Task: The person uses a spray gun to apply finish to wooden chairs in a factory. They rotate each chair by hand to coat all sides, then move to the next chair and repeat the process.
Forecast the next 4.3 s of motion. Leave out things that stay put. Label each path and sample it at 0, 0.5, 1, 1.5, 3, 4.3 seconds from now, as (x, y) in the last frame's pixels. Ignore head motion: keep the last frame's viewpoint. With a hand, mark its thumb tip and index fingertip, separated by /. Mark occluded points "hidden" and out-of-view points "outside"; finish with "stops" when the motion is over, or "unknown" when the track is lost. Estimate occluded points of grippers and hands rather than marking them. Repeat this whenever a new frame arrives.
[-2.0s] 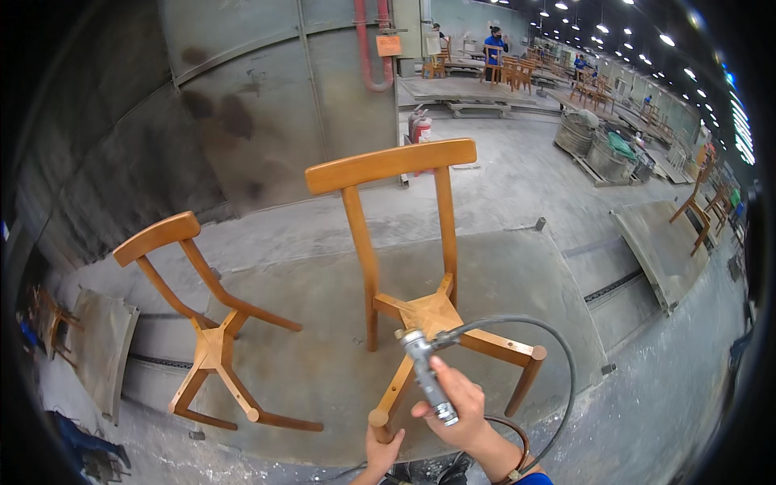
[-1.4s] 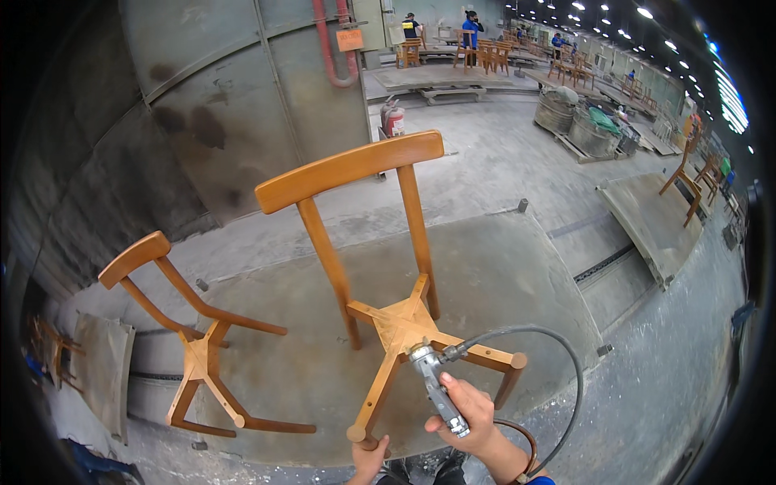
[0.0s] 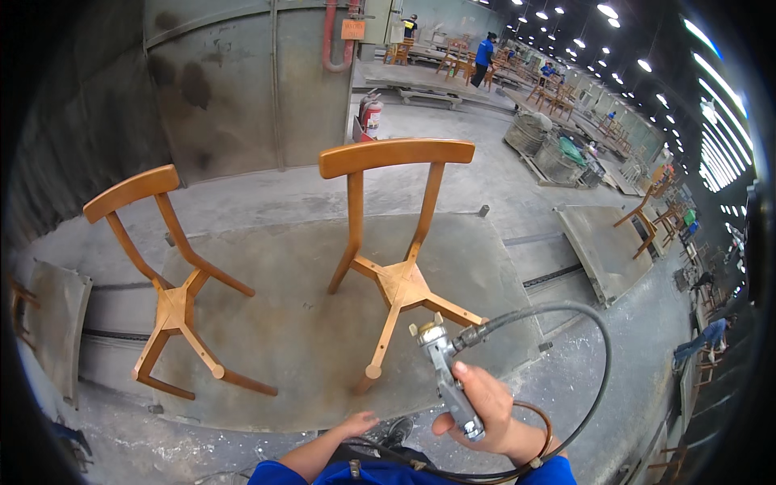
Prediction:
metal spray gun with hose: (447, 377) (330, 409) outside outside (498, 446) (169, 417)
left hand: (378, 419)/(372, 412) (283, 424)/(293, 436) (280, 449)/(279, 462) (319, 464)/(314, 477) outside (199, 461)/(209, 457)
right hand: (420, 428)/(455, 362) (308, 428)/(333, 388) outside outside (486, 454)/(501, 437) (169, 433)/(178, 427)

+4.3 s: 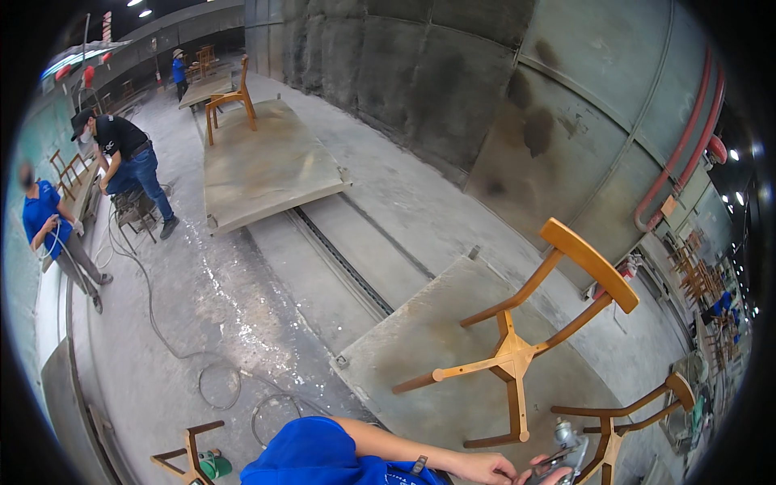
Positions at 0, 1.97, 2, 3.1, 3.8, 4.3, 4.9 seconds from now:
metal spray gun with hose: (565, 456) outside outside outside outside outside outside
wooden chair frame: (513, 356) (524, 362) (525, 364) (549, 380) (561, 387) (555, 376) (538, 356)
left hand: (506, 484)/(507, 483) (481, 370)/(472, 371) (480, 374)/(472, 374) (487, 377)/(478, 368) (546, 300)/(540, 296) (570, 247)/(565, 224) (553, 216)/(548, 208)
right hand: (565, 467)/(541, 460) outside outside outside outside unknown

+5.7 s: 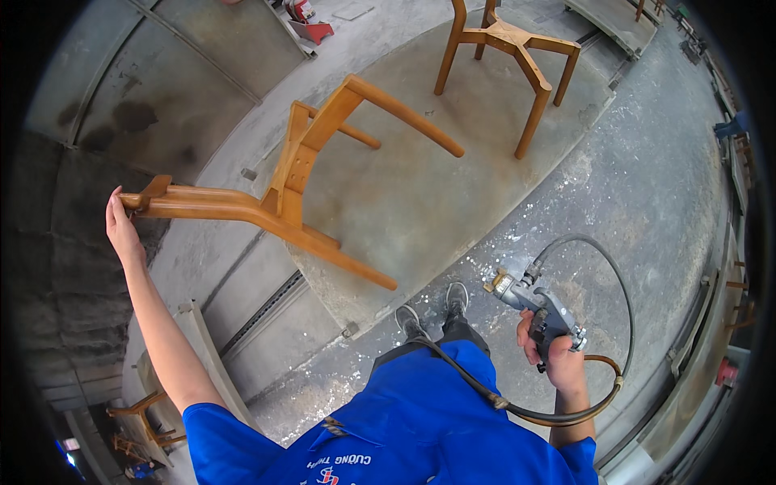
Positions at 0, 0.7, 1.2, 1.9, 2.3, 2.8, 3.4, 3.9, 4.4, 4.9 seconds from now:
metal spray gun with hose: (540, 310) (535, 338) (474, 390) (452, 445) (458, 410) (531, 364) (620, 183) (569, 99) (516, 97) (507, 192)
wooden chair frame: (292, 173) (290, 176) (290, 182) (253, 193) (241, 189) (251, 183) (370, 99) (322, 121) (297, 144) (282, 121)
left hand: (114, 197)/(121, 187) (107, 198)/(120, 186) (107, 193)/(125, 180) (119, 190)/(133, 196) (118, 178)/(132, 188) (112, 190)/(128, 184) (300, 129)/(281, 119) (153, 57)/(138, 65) (220, 155)/(183, 170) (341, 231)/(329, 238)
right hand: (567, 345)/(523, 317) (574, 376)/(514, 339) (485, 418)/(468, 395) outside/(451, 434) (455, 456)/(449, 403) (533, 374)/(519, 370) (636, 189)/(605, 197) (596, 99)/(558, 115) (532, 96)/(515, 114) (513, 188)/(504, 204)

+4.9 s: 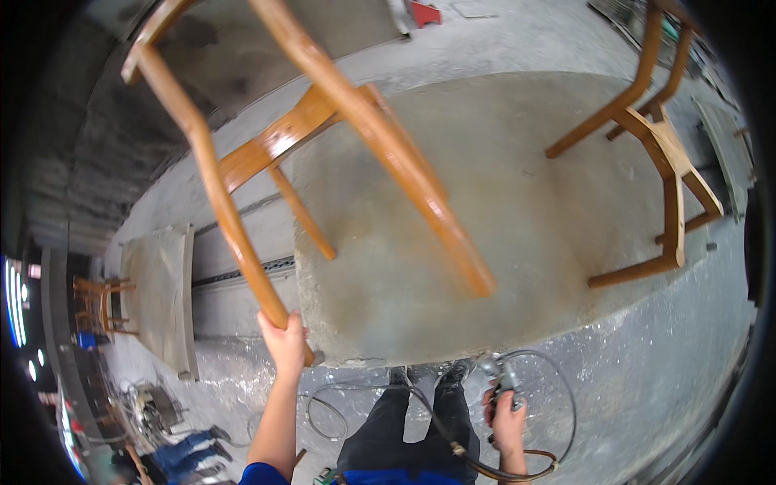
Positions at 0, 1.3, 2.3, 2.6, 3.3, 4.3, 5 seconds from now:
metal spray gun with hose: (502, 380) (395, 329) (435, 253) (436, 252) (389, 271) (180, 240) (462, 52)
wooden chair frame: (289, 133) (291, 113) (315, 111) (318, 111) (311, 112) (306, 115) (348, 111)
left hand: (294, 312)/(279, 310) (271, 246)/(263, 247) (261, 225)/(253, 227) (258, 224)/(252, 226) (261, 227)/(254, 228) (342, 301)/(324, 295) (355, 323)/(334, 315)
right hand: (508, 386)/(490, 386) (399, 364)/(381, 330) (437, 265)/(421, 259) (438, 264)/(425, 257) (386, 281)/(381, 284) (179, 269)/(182, 231) (373, 140)/(453, 91)

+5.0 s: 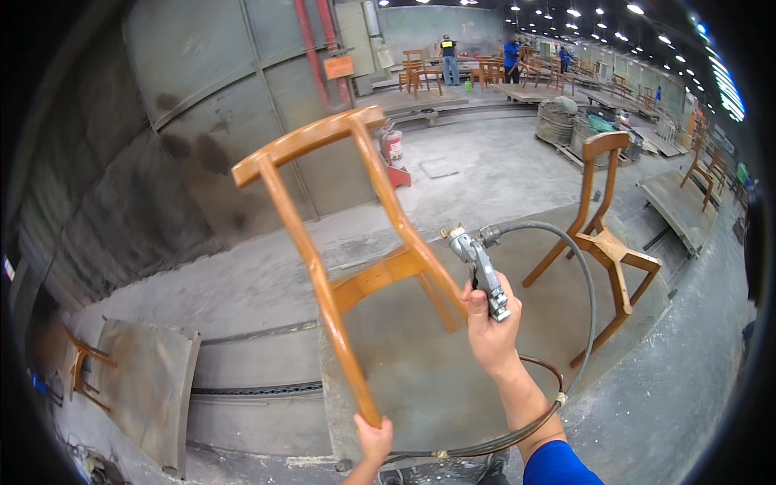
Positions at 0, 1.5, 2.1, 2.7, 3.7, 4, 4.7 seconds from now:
metal spray gun with hose: (479, 269) (729, 363) (702, 348) (692, 411) outside outside outside
wooden chair frame: (382, 269) (435, 315) (438, 317) (441, 308) (461, 328) (497, 343) (524, 298)
left hand: (386, 417)/(368, 412) (313, 265)/(302, 264) (310, 282)/(297, 292) (342, 234)/(341, 240) (427, 322)/(417, 304) (494, 406)/(478, 380) (387, 459)/(386, 462)

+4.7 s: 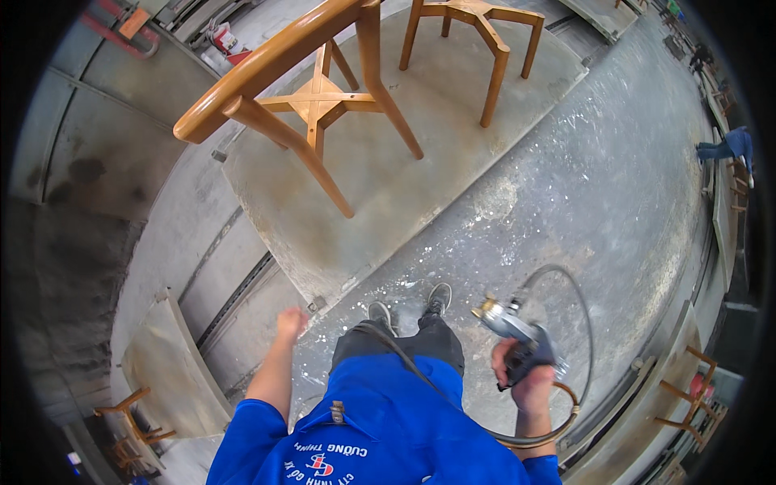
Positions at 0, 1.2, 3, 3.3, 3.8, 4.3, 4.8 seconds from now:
metal spray gun with hose: (519, 337) hidden hidden hidden (698, 84) (593, 41) (561, 136)
wooden chair frame: (318, 101) (318, 101) (294, 141) (285, 104) (289, 108) (282, 101) (290, 92)
left hand: (298, 307)/(302, 310) (290, 291)/(296, 289) (341, 141)/(344, 147) (303, 140)/(281, 142) (295, 192)/(293, 199) (274, 176)/(268, 181) (255, 161)/(242, 180)

